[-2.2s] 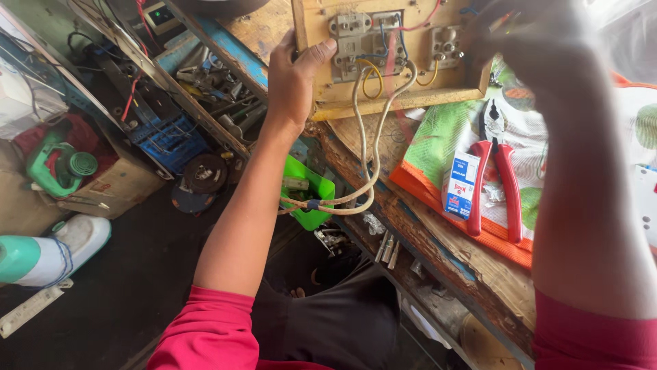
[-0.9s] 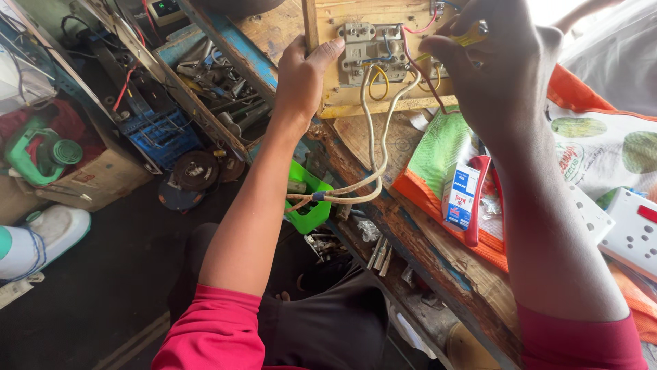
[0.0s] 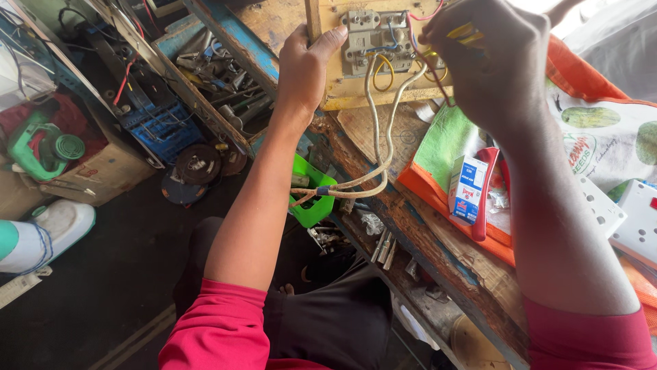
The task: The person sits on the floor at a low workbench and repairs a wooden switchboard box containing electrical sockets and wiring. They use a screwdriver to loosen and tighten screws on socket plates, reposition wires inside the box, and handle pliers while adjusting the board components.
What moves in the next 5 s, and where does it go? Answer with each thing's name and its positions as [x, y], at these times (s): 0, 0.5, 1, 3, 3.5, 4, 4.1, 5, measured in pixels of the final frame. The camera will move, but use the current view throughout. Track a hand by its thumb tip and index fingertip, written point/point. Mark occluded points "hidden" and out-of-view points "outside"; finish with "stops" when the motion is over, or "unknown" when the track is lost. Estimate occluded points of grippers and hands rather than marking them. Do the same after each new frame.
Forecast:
wooden switchboard box: [395, 46] [392, 50] [387, 59] [394, 53] stops
yellow screwdriver: [459, 36] [466, 40] [434, 51] hidden [451, 45] [449, 41] [447, 43] [451, 67]
beige twin cable with blue tape: [379, 173] [379, 173] [379, 173] [379, 173] [379, 173] [379, 173] [379, 173] [399, 185]
right hand: [450, 34]/[442, 38] [448, 45]/[444, 39] [448, 65]/[453, 55] unknown

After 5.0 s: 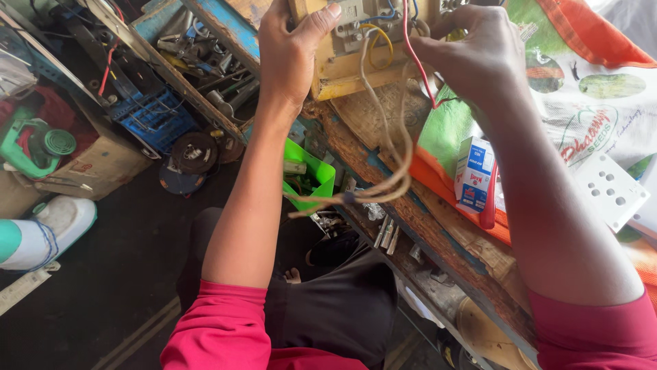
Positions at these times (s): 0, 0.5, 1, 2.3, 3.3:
wooden switchboard box: [392, 28] [394, 26] [397, 26] [399, 24] [398, 11]
beige twin cable with blue tape: [401, 173] [459, 171] [462, 167] [496, 163] outside
left hand: [332, 11]/[327, 1] [324, 19]/[321, 10] [325, 20]/[316, 36] [330, 19]/[316, 41] [314, 13]/[306, 31]
right hand: [415, 43]/[430, 38] [429, 23]/[430, 17] [438, 12]/[451, 16] [451, 21]/[464, 30] [556, 2]/outside

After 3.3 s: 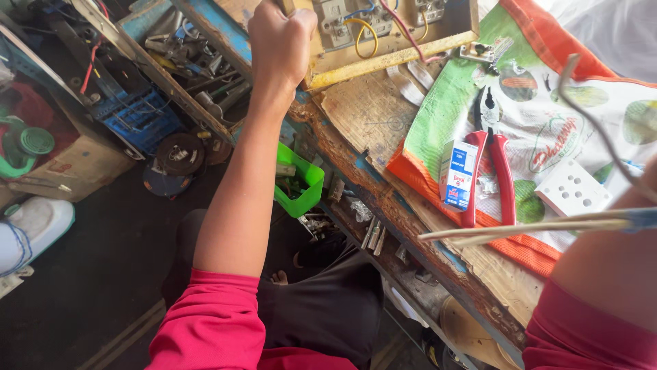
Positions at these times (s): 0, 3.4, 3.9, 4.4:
wooden switchboard box: [385, 21] [376, 55] [377, 46] [378, 35]
beige twin cable with blue tape: [631, 217] [495, 240] stops
left hand: [305, 20]/[296, 37] [302, 35]/[293, 44] unknown

